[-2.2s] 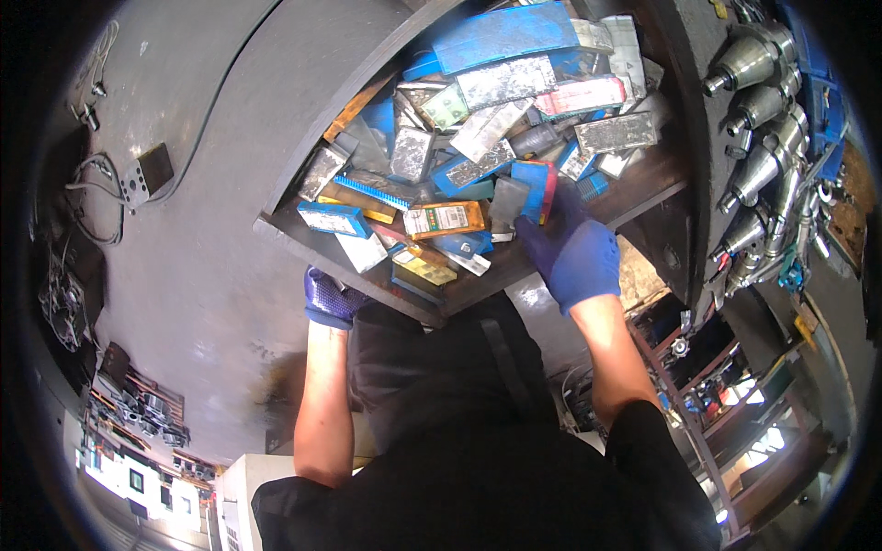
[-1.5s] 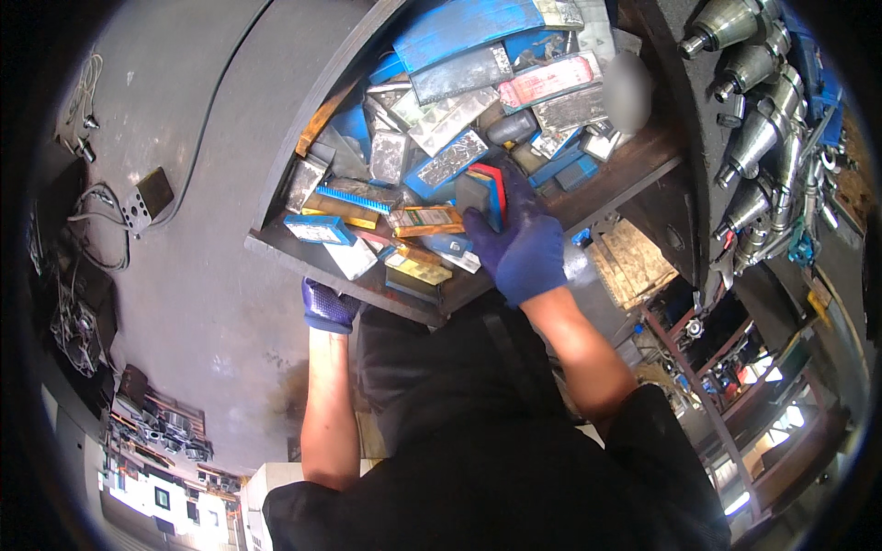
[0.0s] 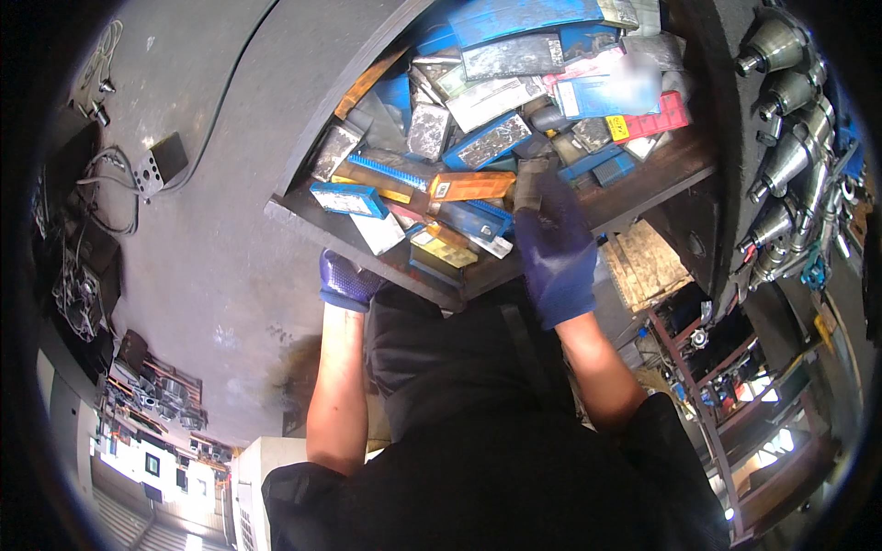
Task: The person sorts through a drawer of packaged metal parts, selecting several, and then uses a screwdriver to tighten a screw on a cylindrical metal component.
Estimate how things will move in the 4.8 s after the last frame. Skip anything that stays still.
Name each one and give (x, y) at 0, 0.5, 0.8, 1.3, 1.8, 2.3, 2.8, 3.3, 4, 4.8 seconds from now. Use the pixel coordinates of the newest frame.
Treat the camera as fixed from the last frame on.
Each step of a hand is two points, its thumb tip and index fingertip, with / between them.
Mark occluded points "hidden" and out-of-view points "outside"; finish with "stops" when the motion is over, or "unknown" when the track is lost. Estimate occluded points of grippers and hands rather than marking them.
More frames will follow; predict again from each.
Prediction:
grey translucent insert box: (531, 183) (511, 187) (520, 192) (539, 189) (533, 184) (570, 57) stops
orange insert box: (473, 186) (473, 186) (473, 186) (473, 186) (473, 186) (473, 186) (400, 155) (389, 145) (589, 147) (490, 164)
blue insert box with worn clear lid: (488, 143) (488, 143) (488, 143) (488, 143) (488, 143) (488, 143) (466, 127) (421, 126) (648, 151) (563, 156)
left hand: (333, 234)/(360, 213) (333, 230)/(359, 211) (332, 231)/(358, 211) (377, 240)/(375, 215) (373, 239)/(375, 215) (353, 229)/(370, 214) (371, 233)/(381, 213) (394, 232)/(389, 220) (382, 242)/(377, 219) (379, 240)/(377, 216)
right hand: (523, 209)/(547, 176) (509, 205)/(517, 191) (520, 204)/(520, 202) (539, 220)/(542, 198) (541, 209)/(553, 174) (523, 176)/(539, 146) (485, 161)/(509, 122) (409, 165)/(426, 121) (603, 172)/(633, 138) (477, 247)/(500, 195)

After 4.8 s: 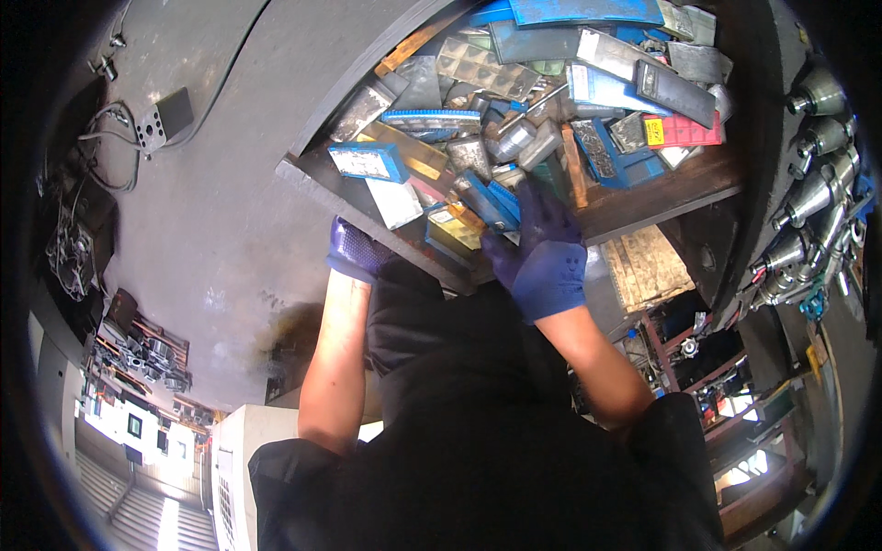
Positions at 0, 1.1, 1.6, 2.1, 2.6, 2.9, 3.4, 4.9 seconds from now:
blue insert box with worn clear lid: (598, 152) (644, 144) (549, 143) (511, 146) stops
blue insert box with white label: (504, 202) (504, 202) (504, 202) (489, 207) (507, 225) (521, 223) (598, 124) (598, 124)
left hand: (392, 211)/(392, 186) (379, 201)/(394, 183) (369, 198)/(389, 179) (360, 196)/(387, 177) (374, 197)/(393, 178) (356, 194)/(378, 175) (375, 193)/(396, 178) (366, 188)/(388, 173)
right hand: (499, 231)/(530, 181) (644, 173)/(685, 147) (483, 233)/(523, 173) (495, 228)/(499, 195) (526, 259)/(518, 238) (546, 248)/(537, 231) (482, 223)/(498, 162) (483, 156)/(486, 111)

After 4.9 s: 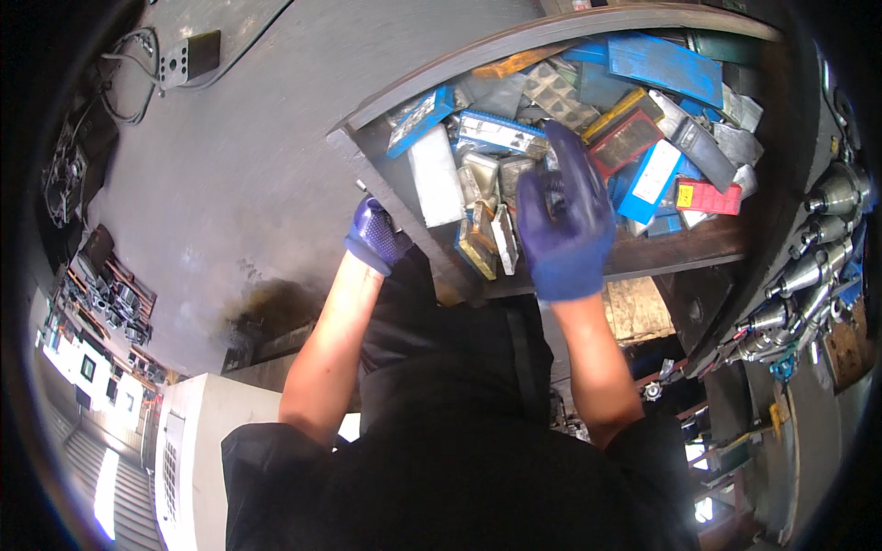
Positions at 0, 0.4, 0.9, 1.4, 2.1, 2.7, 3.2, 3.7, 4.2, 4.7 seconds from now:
blue box of triangular inserts: (503, 135) (576, 178) (613, 176) stops
white translucent box: (436, 176) (436, 176) (436, 176) (680, 227) (695, 223) stops
yellow-orange compartment box: hidden hidden hidden (509, 243) (509, 243) (486, 224) (505, 203) (502, 213) (492, 211) (576, 204)
left hand: (392, 180)/(418, 169) (391, 181)/(417, 171) (395, 178)/(419, 167) (390, 179)/(416, 171) (390, 186)/(413, 177) (402, 199)/(418, 189) (389, 190)/(410, 181) (411, 197)/(426, 190) (408, 199)/(421, 193) (392, 185)/(412, 177)
right hand: (535, 179)/(552, 138) (605, 213)/(623, 186) (422, 232)/(474, 152) (658, 259)/(710, 229) (516, 280)/(560, 217) (479, 259)/(516, 205) (509, 234)/(519, 203) (519, 250)/(514, 210) (508, 242)/(523, 207) (578, 236)/(607, 202)

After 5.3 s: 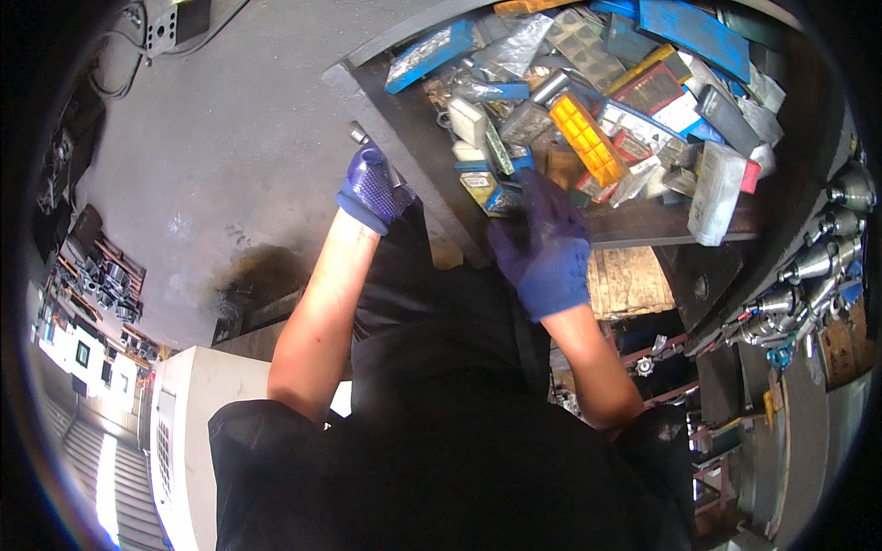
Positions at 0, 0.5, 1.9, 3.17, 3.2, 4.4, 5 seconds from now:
right hand: (506, 221)/(526, 173) (479, 194)/(515, 147) (475, 165)/(508, 104) (512, 136)/(536, 86) (508, 121)/(527, 70) (547, 92)/(547, 41) (537, 117)/(552, 71)

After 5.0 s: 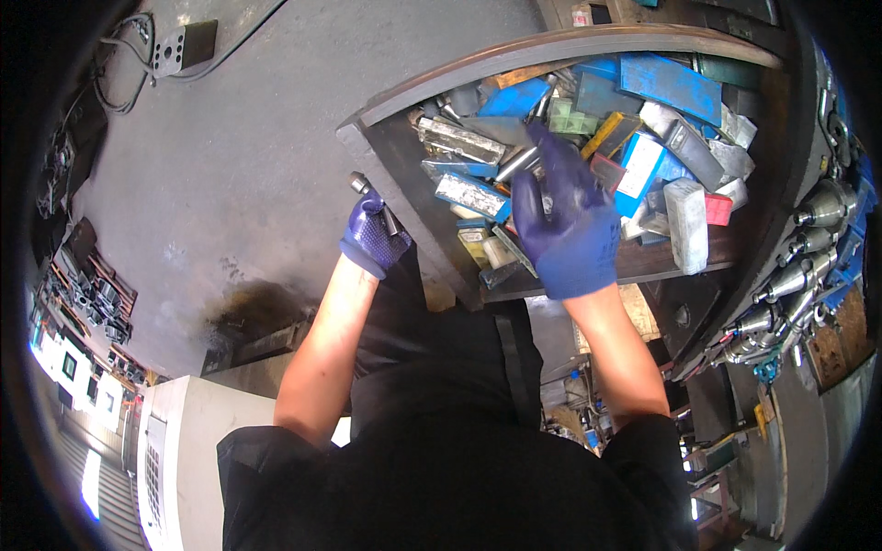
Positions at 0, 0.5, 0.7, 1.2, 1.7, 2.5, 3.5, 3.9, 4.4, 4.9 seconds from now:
blue insert box with end label: (515, 99) (472, 181) (479, 192) (504, 174) (483, 223) stops
grimy clear insert box: (460, 139) (460, 139) (460, 139) (460, 139) (460, 139) (502, 168) (481, 194) stops
dark grey insert box: hidden hidden hidden (566, 188) (523, 211) (540, 166) (540, 118) (540, 118) hidden hidden
large blue plastic box: (670, 87) (670, 87) (670, 87) (670, 87) (670, 87) (670, 87) (670, 87) (670, 87) (670, 87) (614, 77)
right hand: (526, 174)/(540, 132) (497, 221)/(489, 188) (506, 240)/(489, 217) (568, 222)/(569, 193) (534, 233)/(549, 191) (527, 210)/(540, 176) (513, 227)/(514, 186) (579, 129)/(592, 91) (584, 203)/(588, 171) (568, 164)/(563, 111)

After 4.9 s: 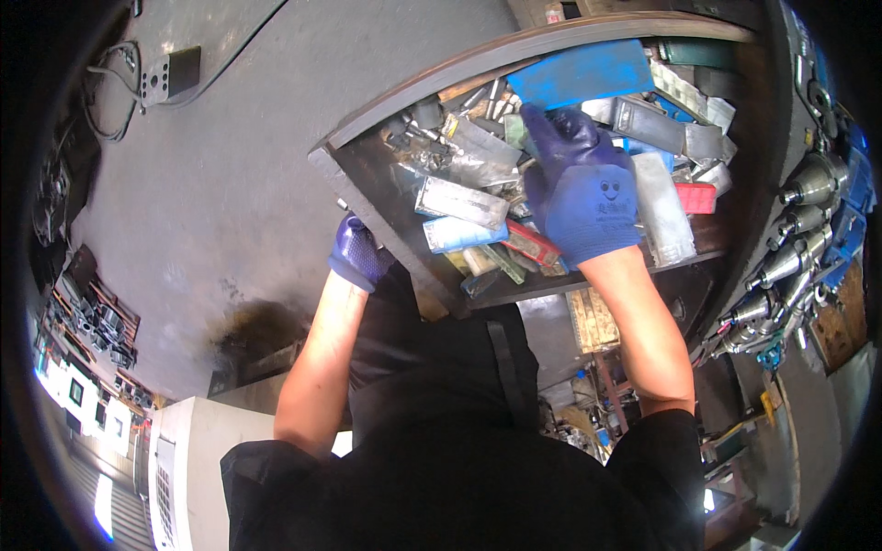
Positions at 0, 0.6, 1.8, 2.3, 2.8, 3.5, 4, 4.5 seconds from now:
red insert box with yellow sticker: (695, 198) (695, 198) (695, 198) (695, 198) (655, 178) hidden hidden hidden
large blue plastic box: (580, 76) (570, 80) (459, 184) stops
wooden drawer: (543, 165) (543, 165) (543, 165) (543, 165) (543, 165) (543, 165) (542, 153) (545, 145)
left hand: (379, 203)/(398, 196) (387, 210)/(398, 196) (393, 210)/(404, 195) (402, 217)/(401, 191) (410, 220)/(405, 199) (408, 212)/(402, 187) (419, 212)/(415, 174) (410, 196)/(413, 171)
right hand: (543, 167)/(533, 115) (609, 100)/(652, 60) (535, 138)/(553, 87) (645, 174)/(681, 143) (638, 150)/(689, 138) (520, 261)/(533, 206) (521, 325)/(533, 293) (523, 364)/(532, 332)

